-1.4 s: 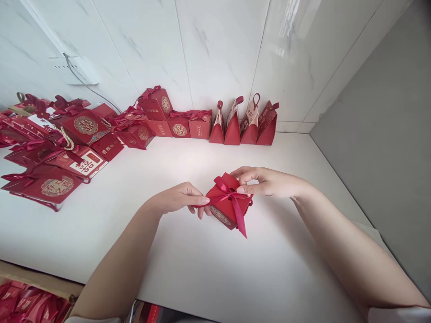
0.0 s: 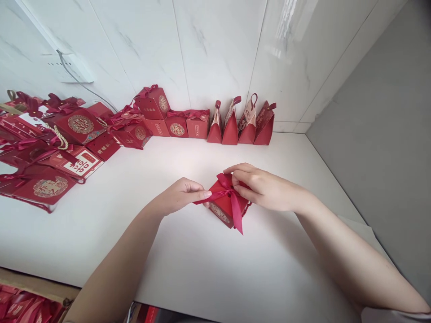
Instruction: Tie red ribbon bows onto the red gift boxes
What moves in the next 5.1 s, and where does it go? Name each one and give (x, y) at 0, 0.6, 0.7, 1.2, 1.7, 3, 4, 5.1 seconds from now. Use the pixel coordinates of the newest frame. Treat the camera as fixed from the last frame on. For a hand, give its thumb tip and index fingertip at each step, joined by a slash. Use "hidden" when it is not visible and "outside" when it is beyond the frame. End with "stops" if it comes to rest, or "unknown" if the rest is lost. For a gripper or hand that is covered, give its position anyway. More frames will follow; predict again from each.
left hand: (213, 193)/(209, 208) (214, 197)/(209, 212) (214, 197)/(208, 212) (212, 198)/(211, 209) (213, 206)/(209, 216) (231, 201)/(228, 201) (218, 187)/(211, 197) (208, 179)/(201, 189)
right hand: (240, 189)/(242, 196) (238, 190)/(241, 195) (238, 190)/(243, 195) (249, 193)/(258, 201) (248, 189)/(255, 195) (236, 193)/(240, 198) (245, 197)/(254, 200) (239, 184)/(245, 191)

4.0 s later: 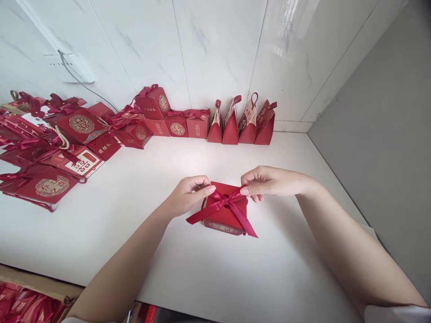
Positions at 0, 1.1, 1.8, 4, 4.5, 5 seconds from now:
red gift box with ribbon bow: (225, 209) (222, 194) (223, 192) (207, 152) (210, 147) (204, 150)
left hand: (216, 187)/(210, 197) (207, 179)/(200, 189) (211, 185)/(202, 203) (207, 170)/(190, 144) (207, 162)/(193, 140) (211, 168)/(203, 151)
right hand: (243, 197)/(253, 200) (238, 184)/(244, 191) (239, 177)/(239, 174) (256, 151)/(254, 148) (216, 186)/(203, 182) (224, 172)/(215, 178)

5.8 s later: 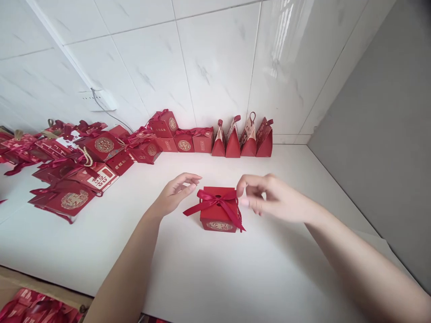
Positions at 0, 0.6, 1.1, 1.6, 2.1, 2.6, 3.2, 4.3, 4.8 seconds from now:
red gift box with ribbon bow: (220, 209) (216, 207) (208, 211) (210, 213) (210, 212) (211, 212) (210, 212) (208, 213) (206, 213)
left hand: (194, 185)/(200, 180) (204, 198)/(198, 204) (201, 189)/(191, 201) (202, 192)/(188, 203) (203, 195)/(193, 205) (204, 195)/(192, 204) (204, 194)/(191, 203) (199, 191)/(186, 205) (203, 191)/(203, 193)
right hand: (236, 204)/(243, 203) (243, 214)/(242, 222) (252, 213)/(242, 227) (253, 213)/(248, 226) (240, 214)/(240, 222) (243, 210)/(239, 218) (232, 210)/(226, 216) (232, 203)/(226, 199) (226, 209)/(227, 202)

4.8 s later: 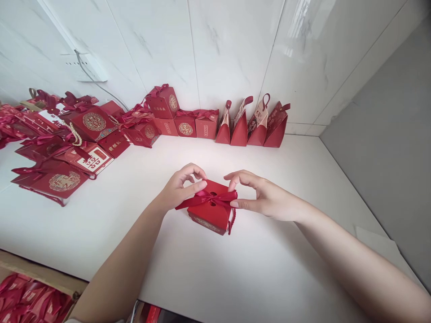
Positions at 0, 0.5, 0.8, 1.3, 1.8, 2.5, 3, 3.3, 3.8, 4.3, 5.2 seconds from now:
red gift box with ribbon bow: (210, 206) (212, 207) (214, 206) (214, 204) (213, 206) (215, 180) (224, 179) (227, 169) (229, 165) (217, 157) (222, 157)
left hand: (207, 182)/(206, 183) (216, 197)/(208, 198) (218, 194)/(207, 198) (217, 201)/(218, 173) (193, 229)/(201, 167) (211, 198)/(205, 160) unknown
right hand: (233, 203)/(234, 195) (248, 200)/(247, 207) (232, 224)/(239, 234) (219, 237)/(225, 248) (235, 225)/(227, 172) (232, 205)/(237, 152) (231, 191)/(237, 156) (232, 183)/(242, 150) (235, 181)/(242, 151) (256, 160)/(238, 178) (238, 172)/(231, 176)

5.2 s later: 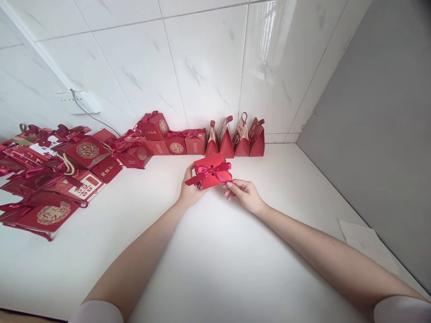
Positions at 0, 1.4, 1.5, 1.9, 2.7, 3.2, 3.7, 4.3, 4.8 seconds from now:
left hand: (212, 185)/(199, 165) (207, 182)/(210, 168) (207, 182)/(210, 168) (206, 179)/(208, 170) (201, 175)/(208, 172) (207, 177)/(210, 172) (217, 184)/(210, 168) (206, 177)/(209, 171) (205, 177)/(212, 170)
right hand: (228, 183)/(223, 188) (233, 180)/(229, 164) (233, 180)/(230, 164) (230, 187)/(228, 163) (227, 190)/(229, 165) (229, 184)/(231, 165) (224, 193)/(240, 160) (229, 183)/(229, 167) (228, 184)/(230, 166)

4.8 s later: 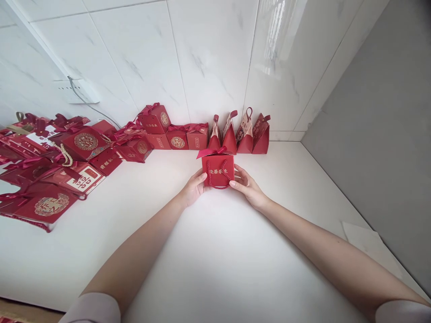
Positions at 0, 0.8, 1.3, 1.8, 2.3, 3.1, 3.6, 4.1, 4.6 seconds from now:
red gift box with ribbon bow: (218, 170) (219, 165) (210, 170) (213, 167) (211, 167) (212, 166) (212, 166) (223, 180) (214, 189)
left hand: (207, 173)/(214, 167) (207, 172)/(206, 161) (205, 170)/(213, 165) (202, 167)/(212, 166) (194, 163)/(216, 172) (194, 162)/(215, 169) (195, 162)/(214, 168) (212, 196)/(215, 169) (192, 170)/(193, 166)
right hand: (231, 181)/(232, 163) (230, 182)/(237, 162) (226, 187)/(226, 171) (231, 180)/(229, 164) (228, 190)/(230, 162) (227, 190)/(231, 162) (228, 188)/(231, 163) (248, 167)/(248, 162) (240, 172)/(241, 182)

